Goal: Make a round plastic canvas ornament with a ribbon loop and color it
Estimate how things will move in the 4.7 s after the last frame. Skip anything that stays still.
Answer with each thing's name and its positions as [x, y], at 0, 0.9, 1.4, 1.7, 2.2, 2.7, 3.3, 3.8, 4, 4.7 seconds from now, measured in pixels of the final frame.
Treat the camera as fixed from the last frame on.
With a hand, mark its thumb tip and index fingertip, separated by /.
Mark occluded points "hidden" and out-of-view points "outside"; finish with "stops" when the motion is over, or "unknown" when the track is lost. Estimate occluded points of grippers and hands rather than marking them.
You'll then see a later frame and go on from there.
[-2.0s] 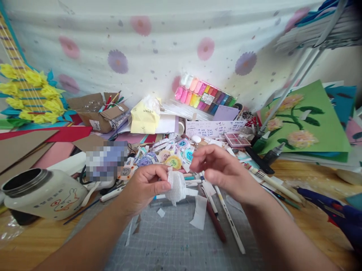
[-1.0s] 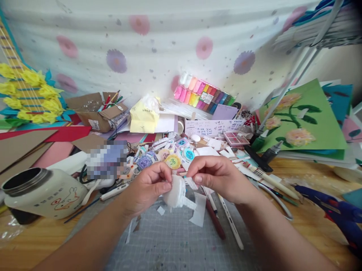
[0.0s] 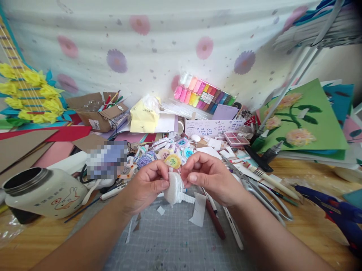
round white plastic canvas ornament: [174, 188] [178, 194] [175, 190] [173, 190] [172, 189] [172, 191] [174, 190] [173, 185] [170, 170] [161, 160]
needle with white thread: [186, 181] [183, 177] [194, 168] [184, 176] [185, 183] [180, 181] [190, 167] [197, 157] [210, 148] [203, 156]
left hand: [171, 183]/[165, 180] [177, 191]/[172, 191] [173, 185]/[168, 183] [172, 184]/[167, 180] [171, 182]/[167, 179] [172, 183]/[168, 181] [174, 184]/[168, 181] [171, 177]/[167, 171] [169, 169]/[167, 156] [163, 160]/[158, 155]
right hand: [188, 177]/[188, 171] [182, 180]/[187, 171] [189, 169]/[196, 163] [186, 176]/[193, 167] [186, 185]/[188, 169] [182, 186]/[181, 175] [183, 185]/[180, 165] [200, 155]/[198, 151] [212, 145]/[211, 145] [186, 203]/[187, 198]

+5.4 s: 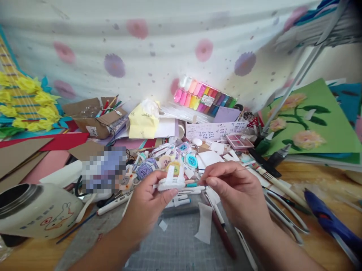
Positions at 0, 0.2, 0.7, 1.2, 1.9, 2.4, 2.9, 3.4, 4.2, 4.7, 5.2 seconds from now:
round white plastic canvas ornament: [172, 181] [176, 187] [180, 191] [178, 193] [176, 197] [176, 198] [179, 201] [183, 205] [187, 211] [185, 209] [183, 212]
needle with white thread: [199, 181] [196, 183] [195, 185] [203, 179] [196, 184] [206, 174] [200, 182] [203, 182] [194, 191] [201, 183] [204, 174]
left hand: [178, 189]/[171, 180] [183, 192]/[176, 184] [186, 194]/[184, 186] [184, 192]/[184, 179] [186, 190]/[186, 180] [186, 192]/[186, 182] [190, 199]/[190, 186] [197, 208]/[191, 210] [199, 212]/[197, 211] [197, 206]/[198, 211] [196, 207]/[197, 213]
right hand: [206, 181]/[212, 178] [201, 186]/[206, 182] [199, 186]/[200, 189] [204, 179]/[201, 182] [197, 181]/[201, 187] [210, 174]/[212, 183] [202, 181]/[206, 188] [205, 184]/[207, 192] [195, 186]/[203, 198] [202, 181]/[207, 191] [208, 176]/[212, 188]

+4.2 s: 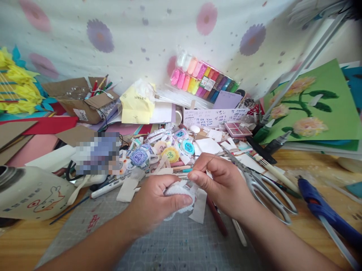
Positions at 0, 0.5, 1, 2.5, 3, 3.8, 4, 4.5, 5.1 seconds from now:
round white plastic canvas ornament: [180, 195] [178, 193] [177, 196] [173, 191] [167, 193] [158, 185] [161, 189] [142, 176] [171, 175]
needle with white thread: [188, 176] [196, 168] [200, 159] [182, 184] [222, 139] [182, 173] [181, 179] [218, 154] [185, 181]
left hand: [193, 196]/[191, 196] [191, 190]/[192, 196] [189, 191]/[191, 197] [187, 198]/[182, 197] [179, 198]/[174, 183] [166, 177]/[158, 168] [171, 180]/[161, 168] [155, 167]/[153, 159] [180, 168]/[173, 148]
right hand: [189, 171]/[197, 183] [197, 166]/[202, 176] [204, 160]/[207, 173] [183, 183]/[183, 188] [226, 137]/[221, 145] [190, 167]/[184, 176] [182, 184]/[179, 184] [220, 156]/[217, 161] [183, 183]/[188, 183]

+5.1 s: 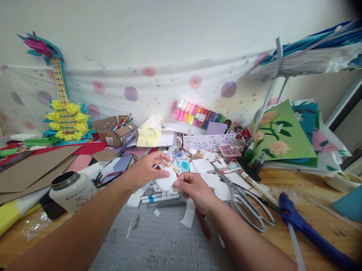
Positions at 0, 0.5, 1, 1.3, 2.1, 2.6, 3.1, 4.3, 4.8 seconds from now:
needle with white thread: [175, 183] [189, 167] [187, 178] [189, 184] [189, 173] [179, 177] [182, 175] [188, 174] [189, 167]
left hand: [171, 173]/[169, 162] [165, 175]/[164, 171] [179, 177]/[182, 180] [190, 188]/[188, 195] [184, 183]/[185, 191] [178, 192]/[175, 196] [177, 189]/[177, 195] [182, 184]/[183, 193] [177, 193]/[179, 195]
right hand: [173, 183]/[178, 186] [190, 168]/[191, 170] [194, 159]/[181, 164] [190, 164]/[176, 168] [192, 163]/[192, 173] [180, 176]/[183, 186] [184, 171]/[188, 183] [191, 167]/[195, 179] [191, 169]/[199, 183]

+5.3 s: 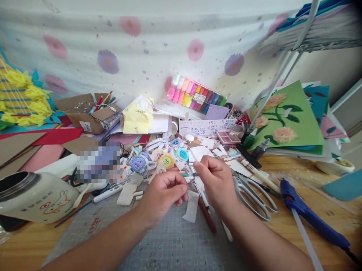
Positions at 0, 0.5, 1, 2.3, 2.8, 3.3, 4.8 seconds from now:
needle with white thread: [192, 169] [189, 170] [193, 180] [196, 170] [190, 177] [190, 188] [184, 176]
left hand: [187, 186]/[185, 192] [180, 190]/[180, 195] [189, 186]/[186, 191] [183, 176]/[180, 180] [181, 182]/[185, 187] [184, 178]/[182, 182] [177, 173]/[177, 177]
right hand: [196, 162]/[206, 178] [192, 168]/[203, 186] [204, 152]/[203, 165] [212, 153]/[210, 166] [202, 161]/[199, 174] [194, 165]/[193, 182] [183, 171]/[184, 187]

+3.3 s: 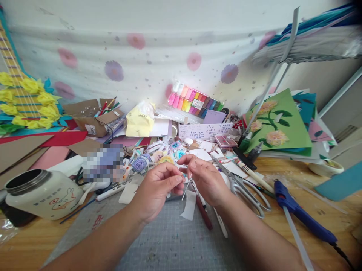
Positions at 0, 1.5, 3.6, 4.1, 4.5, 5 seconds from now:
needle with white thread: [187, 184] [182, 173] [200, 182] [192, 174] [187, 177] [184, 178]
left hand: [182, 176]/[180, 179] [176, 171]/[176, 175] [139, 231]/[140, 242] [189, 173]/[193, 176] [182, 177]/[187, 183] [178, 176]/[184, 187]
right hand: [190, 163]/[190, 178] [181, 169]/[182, 184] [201, 170]/[197, 189] [192, 172]/[189, 192] [185, 175]/[186, 193] [183, 176]/[186, 195]

